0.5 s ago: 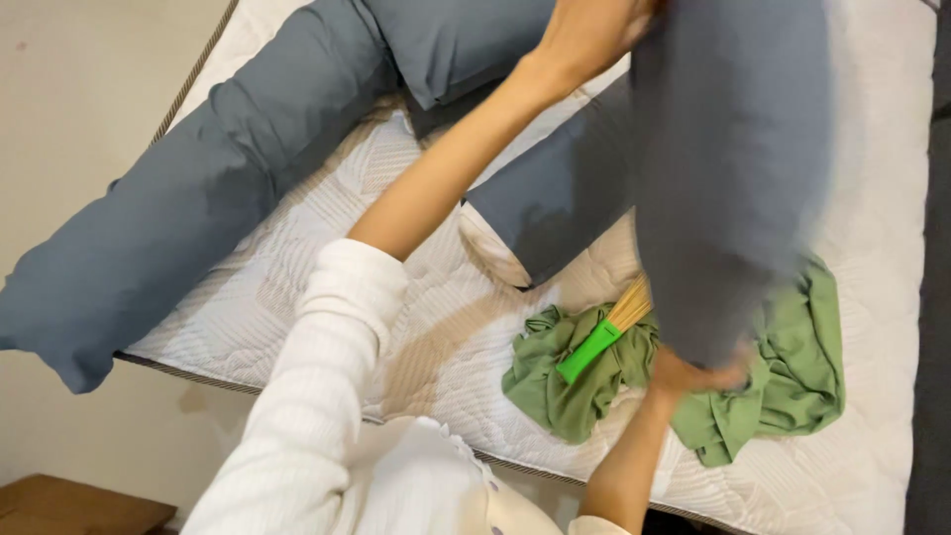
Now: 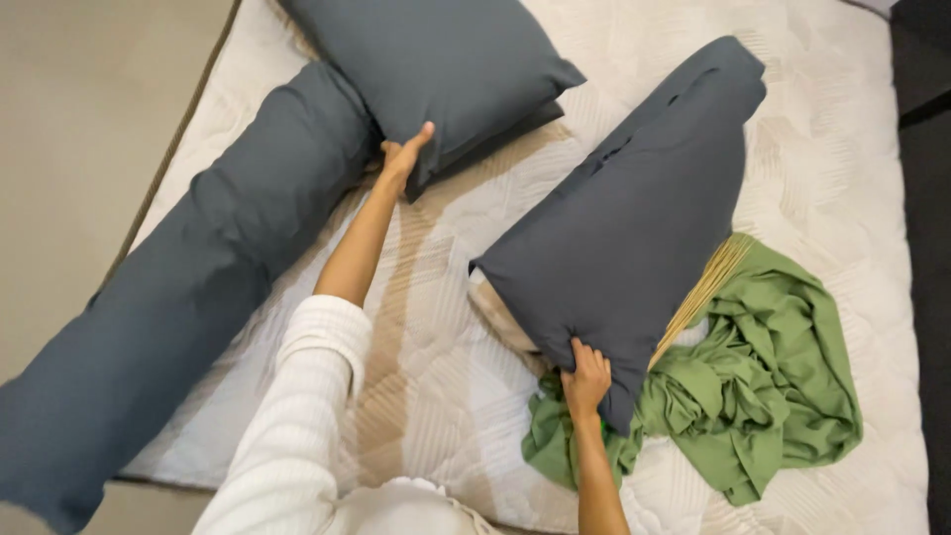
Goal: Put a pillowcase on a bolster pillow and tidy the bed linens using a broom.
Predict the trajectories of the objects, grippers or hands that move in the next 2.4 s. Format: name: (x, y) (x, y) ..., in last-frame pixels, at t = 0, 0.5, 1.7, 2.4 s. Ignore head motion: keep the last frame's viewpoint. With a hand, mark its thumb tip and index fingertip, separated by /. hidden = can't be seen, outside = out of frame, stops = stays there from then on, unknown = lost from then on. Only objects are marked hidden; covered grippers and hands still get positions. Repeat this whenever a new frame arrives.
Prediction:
dark gray pillow: (624, 245) (590, 259) stops
blue-gray pillow: (438, 62) (414, 95) (314, 340) (326, 318)
straw broom with green handle: (676, 327) (676, 327) (745, 357) (452, 361)
left hand: (431, 129)/(384, 141) (373, 113)/(368, 104) (213, 525)/(224, 512) (252, 466)/(205, 454)
right hand: (571, 363)/(573, 337) (645, 386)/(656, 382) (708, 354)/(742, 356) (479, 462)/(491, 430)

